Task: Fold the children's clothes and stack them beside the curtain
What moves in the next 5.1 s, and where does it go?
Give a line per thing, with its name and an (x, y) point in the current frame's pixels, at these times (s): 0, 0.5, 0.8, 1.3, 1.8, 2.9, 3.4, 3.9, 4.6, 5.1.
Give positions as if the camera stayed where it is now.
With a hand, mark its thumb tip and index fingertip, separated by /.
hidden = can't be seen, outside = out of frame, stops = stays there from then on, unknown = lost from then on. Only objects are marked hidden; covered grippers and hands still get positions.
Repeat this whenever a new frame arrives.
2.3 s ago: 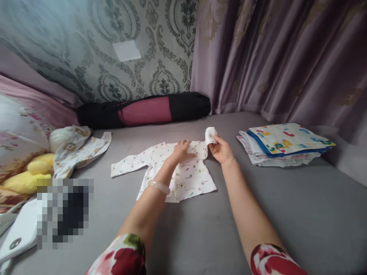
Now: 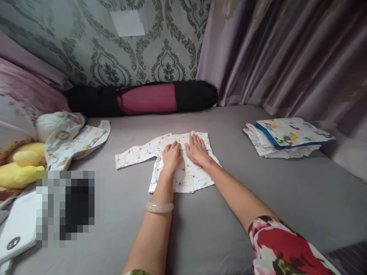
left hand: (179, 151)/(183, 146) (181, 150)/(183, 145) (189, 151)/(188, 144) (199, 156)/(192, 146) (199, 157)/(192, 147) (186, 150)/(182, 145) (178, 146)/(178, 141) (159, 140)/(161, 139) (129, 147)/(132, 146) (123, 158)/(117, 161)
right hand: (186, 144)/(191, 136) (205, 137)/(203, 134) (211, 150)/(211, 150) (212, 150)/(212, 150) (214, 152)/(213, 151) (188, 139)/(192, 132) (186, 139)/(190, 133) (173, 143)/(176, 135) (164, 144)/(169, 135) (164, 144)/(169, 135)

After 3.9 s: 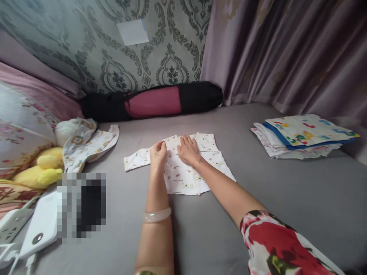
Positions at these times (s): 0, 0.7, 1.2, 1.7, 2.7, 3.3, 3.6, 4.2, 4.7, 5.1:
left hand: (165, 143)/(166, 141) (136, 150)/(139, 149) (131, 161)/(126, 163) (131, 154)/(128, 154) (160, 131)/(161, 130) (170, 158)/(168, 144) (167, 159)/(167, 146) (173, 149)/(172, 143) (185, 148)/(183, 142) (181, 146)/(178, 139)
right hand: (178, 145)/(181, 137) (170, 146)/(174, 137) (170, 146)/(174, 137) (169, 147)/(165, 145) (185, 137)/(180, 139) (194, 140)/(193, 142) (197, 143)/(196, 142) (194, 143)/(194, 139) (188, 150)/(185, 142) (189, 148)/(189, 140)

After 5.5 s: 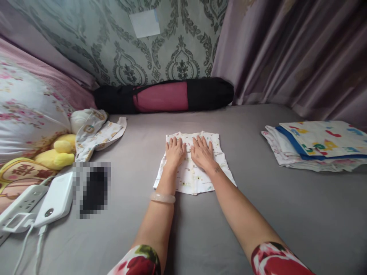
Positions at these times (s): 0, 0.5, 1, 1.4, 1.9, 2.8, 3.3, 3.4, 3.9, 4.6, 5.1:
white patterned baby shirt: (194, 163) (192, 162) (193, 161) (193, 162) (194, 162) (194, 163) (193, 165) (193, 164) (192, 160) (194, 147) (195, 144)
left hand: (184, 144)/(181, 140) (182, 144)/(177, 139) (184, 147)/(178, 139) (188, 169)/(185, 156) (170, 164)/(169, 157) (169, 185)/(171, 175) (162, 188)/(169, 177) (161, 184)/(168, 174) (165, 168)/(166, 163) (171, 158)/(172, 148) (176, 150)/(176, 141)
right hand: (192, 146)/(193, 138) (197, 144)/(200, 136) (199, 147)/(200, 138) (208, 171)/(204, 158) (205, 177)/(200, 163) (229, 167)/(229, 168) (230, 188)/(224, 179) (230, 185)/(223, 176) (226, 163)/(223, 158) (222, 164)/(218, 149) (218, 151)/(214, 141)

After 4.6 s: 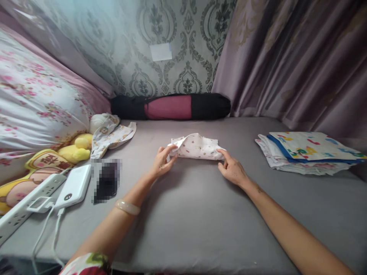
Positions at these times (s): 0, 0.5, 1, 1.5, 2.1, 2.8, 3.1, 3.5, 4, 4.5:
left hand: (177, 156)/(177, 148) (180, 151)/(180, 143) (179, 147)/(178, 140) (197, 149)/(198, 145) (199, 150)/(199, 148) (199, 148)/(198, 143) (194, 144)/(194, 140) (192, 147)/(186, 141) (187, 144)/(181, 140) (184, 143)/(179, 139)
right hand: (220, 164)/(217, 151) (217, 153)/(213, 144) (217, 150)/(216, 141) (204, 136)/(202, 138) (200, 136)/(199, 137) (197, 135)/(194, 132) (197, 143)/(194, 140) (194, 148)/(194, 141) (200, 148)/(202, 141) (205, 145)/(208, 139)

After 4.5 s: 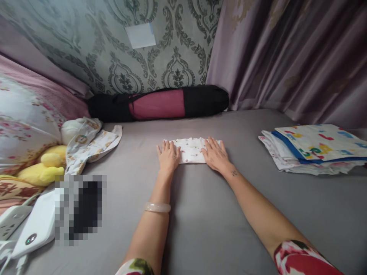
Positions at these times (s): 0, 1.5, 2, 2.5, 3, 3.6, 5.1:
left hand: (178, 148)/(172, 143) (178, 147)/(173, 142) (177, 148)/(170, 143) (192, 152)/(186, 144) (188, 149)/(186, 143) (175, 144)/(177, 139) (149, 148)/(148, 144)
right hand: (203, 149)/(205, 141) (204, 148)/(208, 140) (206, 148)/(211, 141) (195, 152)/(197, 143) (191, 151)/(190, 142) (183, 150)/(184, 142) (168, 151)/(172, 142)

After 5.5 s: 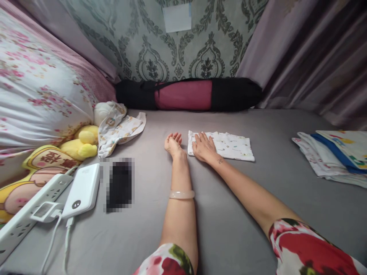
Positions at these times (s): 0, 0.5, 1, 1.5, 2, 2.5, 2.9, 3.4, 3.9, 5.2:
white patterned baby shirt: (221, 145) (221, 145) (221, 145) (219, 146) (220, 146) (220, 145) (220, 146) (219, 146) (218, 145) (230, 141)
left hand: (173, 138)/(171, 134) (171, 139)/(169, 134) (190, 130)/(192, 127) (215, 145)/(212, 139) (211, 142)/(208, 137) (209, 142)/(206, 136) (206, 142)/(202, 136) (197, 138)/(200, 135) (196, 138)/(198, 134) (198, 133)/(201, 132)
right hand: (193, 142)/(196, 134) (185, 144)/(187, 135) (206, 141)/(207, 132) (219, 144)/(219, 137) (227, 143)/(227, 135) (230, 142)/(229, 135) (233, 143)/(233, 136) (236, 140)/(232, 138) (237, 138)/(234, 137) (258, 138)/(250, 136)

